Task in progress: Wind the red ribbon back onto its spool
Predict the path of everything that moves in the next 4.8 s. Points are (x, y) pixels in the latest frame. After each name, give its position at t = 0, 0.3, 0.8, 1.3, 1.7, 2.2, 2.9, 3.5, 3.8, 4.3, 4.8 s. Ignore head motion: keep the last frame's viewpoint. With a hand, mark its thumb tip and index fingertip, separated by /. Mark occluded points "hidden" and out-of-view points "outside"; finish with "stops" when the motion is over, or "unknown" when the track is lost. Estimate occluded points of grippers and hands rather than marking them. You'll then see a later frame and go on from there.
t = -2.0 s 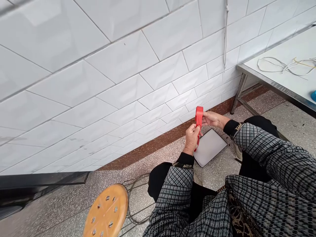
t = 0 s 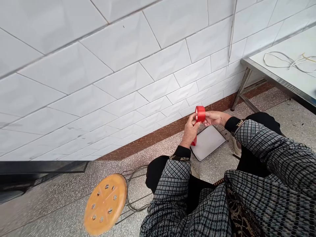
red ribbon spool: (200, 114) (199, 115) (200, 107) (199, 108) (203, 119) (214, 131) (200, 116) (192, 104) (194, 102) (194, 105) (194, 106)
left hand: (202, 122)/(198, 115) (202, 122)/(199, 115) (200, 118)/(197, 118) (200, 118)/(200, 123) (206, 127)/(204, 131) (220, 147)/(209, 130) (202, 123)/(199, 116) (189, 108)/(191, 106) (190, 109)/(192, 113) (192, 111)/(194, 116) (193, 113)/(192, 119)
right hand: (196, 115)/(199, 117) (196, 118)/(198, 119) (202, 110)/(202, 109) (197, 111)/(198, 114) (202, 119)/(202, 123) (208, 130)/(211, 136) (198, 118)/(198, 114) (192, 107)/(192, 109) (195, 105)/(194, 106) (195, 107)/(194, 110) (193, 108)/(194, 109)

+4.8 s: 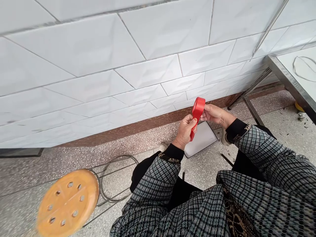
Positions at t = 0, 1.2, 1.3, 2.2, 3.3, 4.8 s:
red ribbon spool: (199, 107) (195, 115) (195, 112) (197, 107) (197, 112) (196, 109)
left hand: (198, 117)/(194, 122) (196, 122)/(194, 116) (195, 119)/(192, 115) (198, 120)/(198, 126) (199, 121)/(195, 126) (197, 117)/(196, 123)
right hand: (196, 108)/(197, 110) (197, 116)/(197, 114) (198, 114)/(198, 112) (196, 110)/(196, 112) (192, 114)/(197, 117) (195, 112)/(195, 113)

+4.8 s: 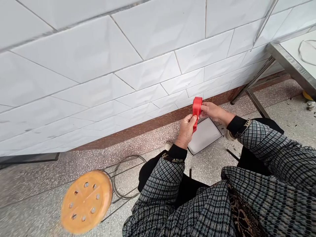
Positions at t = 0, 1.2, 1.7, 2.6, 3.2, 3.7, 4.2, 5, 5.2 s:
left hand: (199, 114)/(198, 120) (198, 117)/(196, 111) (199, 116)/(198, 120) (200, 117)/(196, 108) (198, 117)/(195, 110) (194, 114)/(193, 117) (198, 115)/(196, 118) (200, 119)/(196, 109) (199, 119)/(196, 110)
right hand: (196, 108)/(197, 110) (196, 112)/(196, 107) (201, 102)/(201, 102) (195, 108)/(196, 112) (195, 111)/(195, 110) (199, 104)/(199, 105) (198, 105)/(198, 108) (194, 109)/(194, 114) (195, 113)/(196, 112)

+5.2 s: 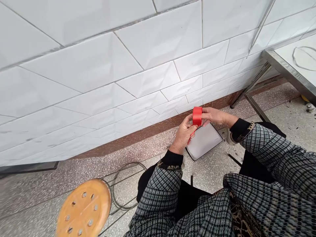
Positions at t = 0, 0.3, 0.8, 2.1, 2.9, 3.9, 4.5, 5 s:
red ribbon spool: (197, 115) (197, 113) (199, 109) (197, 115) (200, 109) stops
left hand: (199, 125)/(196, 115) (197, 122)/(195, 114) (195, 119)/(195, 125) (199, 123)/(197, 117) (202, 117)/(202, 123) (200, 121)/(198, 110) stops
right hand: (195, 118)/(196, 117) (199, 114)/(200, 112) (201, 111)/(200, 111) (197, 118)/(197, 114) (196, 112)/(198, 116) (195, 113)/(197, 118) (198, 113)/(200, 112) (196, 112)/(198, 114)

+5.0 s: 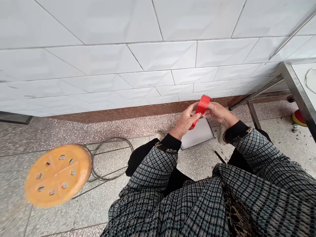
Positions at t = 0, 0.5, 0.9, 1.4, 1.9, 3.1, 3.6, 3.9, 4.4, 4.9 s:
left hand: (202, 113)/(201, 104) (203, 115)/(202, 104) (204, 114)/(202, 117) (203, 115)/(200, 106) (202, 116)/(200, 108) (201, 113)/(200, 111) (203, 115)/(202, 106) (202, 114)/(201, 108) (203, 111)/(202, 116) (205, 113)/(201, 120)

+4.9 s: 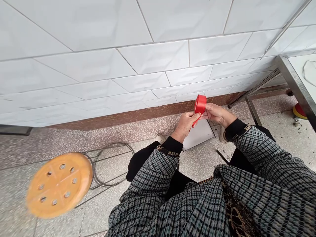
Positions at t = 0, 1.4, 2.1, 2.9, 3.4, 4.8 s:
left hand: (202, 112)/(199, 120) (200, 116)/(198, 109) (201, 112)/(198, 117) (201, 113)/(200, 104) stops

